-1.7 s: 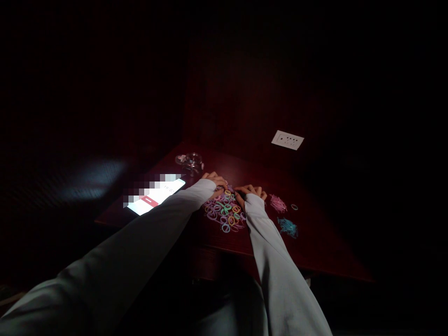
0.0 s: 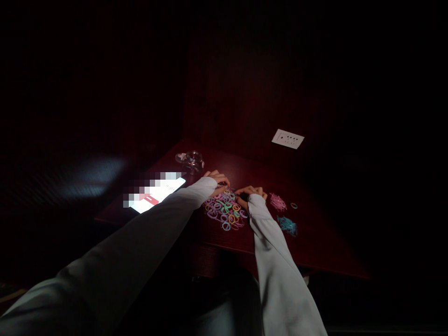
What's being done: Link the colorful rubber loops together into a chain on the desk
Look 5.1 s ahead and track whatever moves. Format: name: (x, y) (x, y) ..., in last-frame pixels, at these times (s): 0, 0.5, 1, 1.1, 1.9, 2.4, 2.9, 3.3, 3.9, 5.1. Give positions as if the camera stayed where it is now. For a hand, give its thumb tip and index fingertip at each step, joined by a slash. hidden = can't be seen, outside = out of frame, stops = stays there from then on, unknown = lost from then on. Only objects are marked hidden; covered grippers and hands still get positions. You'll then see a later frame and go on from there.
left hand: (225, 186)/(227, 187) (216, 180)/(219, 180) (218, 185)/(219, 185) (217, 182)/(218, 183) (219, 186)/(218, 186) (225, 180)/(224, 182) (220, 185)/(221, 185) (222, 186)/(221, 185) (222, 185)/(222, 186) (231, 188)/(230, 188)

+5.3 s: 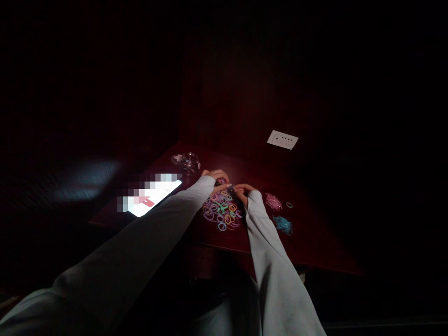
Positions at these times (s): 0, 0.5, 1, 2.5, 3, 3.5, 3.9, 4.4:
small blue rubber loops: (232, 188) (284, 214) (282, 223) hidden hidden hidden hidden hidden
left hand: (228, 184)/(227, 184) (218, 169)/(217, 174) (216, 171)/(217, 174) (209, 159)/(217, 174) (209, 160)/(213, 176) (213, 164)/(213, 178) stops
right hand: (232, 188)/(233, 189) (285, 213)/(285, 214) (287, 220)/(286, 222) (214, 187)/(212, 185) (213, 186)/(212, 185) (212, 185)/(212, 187) (213, 184)/(214, 186) (210, 191)/(210, 189)

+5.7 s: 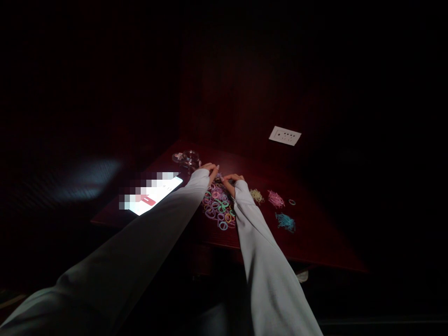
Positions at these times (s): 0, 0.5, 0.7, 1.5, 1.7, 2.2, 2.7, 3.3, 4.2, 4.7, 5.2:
small blue rubber loops: (221, 177) (221, 175) (222, 175) (226, 172) (224, 173) (224, 175) (223, 175) (225, 174) (288, 221) hidden hidden
left hand: (218, 166)/(213, 176) (220, 166)/(215, 176) (220, 167)/(215, 176) (219, 167)/(215, 176) (221, 168)/(217, 176) (222, 168)/(219, 176) (222, 169)/(220, 176) (221, 168)/(217, 177) (224, 174)/(220, 184) (220, 169)/(216, 180) (217, 164)/(214, 178)
right hand: (220, 177)/(220, 181) (222, 174)/(219, 181) (222, 174)/(219, 181) (230, 169)/(227, 177) (225, 171)/(224, 180) (222, 174)/(222, 182) (222, 175)/(221, 180) (226, 172)/(226, 180) (295, 220)/(296, 224) (291, 204)/(286, 205) (232, 181)/(230, 184)

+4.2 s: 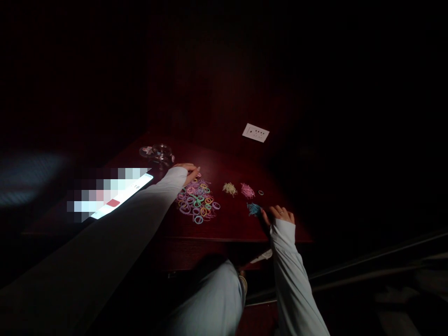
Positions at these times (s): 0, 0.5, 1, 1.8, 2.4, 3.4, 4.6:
left hand: (199, 168)/(196, 178) (195, 164)/(191, 175) (192, 159)/(189, 173) (191, 159)/(189, 173) (192, 161)/(190, 173) (191, 163)/(190, 174) (201, 168)/(195, 176)
right hand: (263, 207)/(264, 211) (260, 194)/(256, 195) (207, 175)/(206, 178) (200, 179)/(200, 185) (193, 180)/(192, 186) (192, 183)/(193, 183) (197, 178)/(197, 179)

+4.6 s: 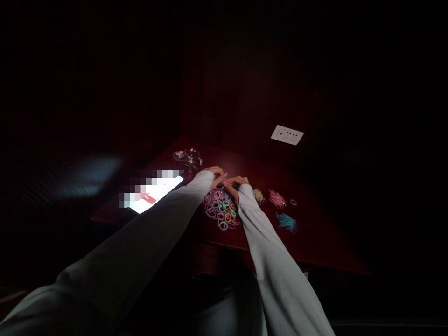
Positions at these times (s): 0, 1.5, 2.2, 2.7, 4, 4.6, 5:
small thin rubber loops: (225, 181) (226, 174) (228, 180) (229, 180) (235, 178) (229, 178) (236, 179)
left hand: (227, 173)/(221, 180) (223, 168)/(219, 177) (227, 172)/(222, 180) (230, 174)/(224, 182) (233, 177)/(229, 180) (228, 173)/(225, 176) (234, 179)/(229, 182)
right hand: (223, 182)/(223, 183) (223, 193)/(226, 196) (226, 183)/(228, 187) (226, 182)/(230, 186) (237, 174)/(235, 181) (227, 182)/(231, 193) (237, 175)/(235, 186)

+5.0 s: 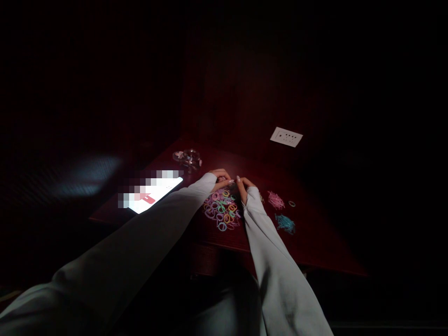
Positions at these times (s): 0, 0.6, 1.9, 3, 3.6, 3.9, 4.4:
small thin rubber loops: (235, 180) (234, 180) (292, 212) hidden hidden hidden hidden
left hand: (233, 180)/(229, 183) (234, 180)/(229, 184) (225, 179)/(223, 183) (223, 173)/(223, 175) (222, 166)/(224, 174) (199, 148)/(217, 163) (204, 148)/(217, 166)
right hand: (236, 176)/(234, 187) (233, 178)/(233, 186) (296, 209)/(294, 214) (299, 213)/(297, 217) (224, 188)/(228, 191) (215, 199)/(218, 192) (221, 186)/(221, 188)

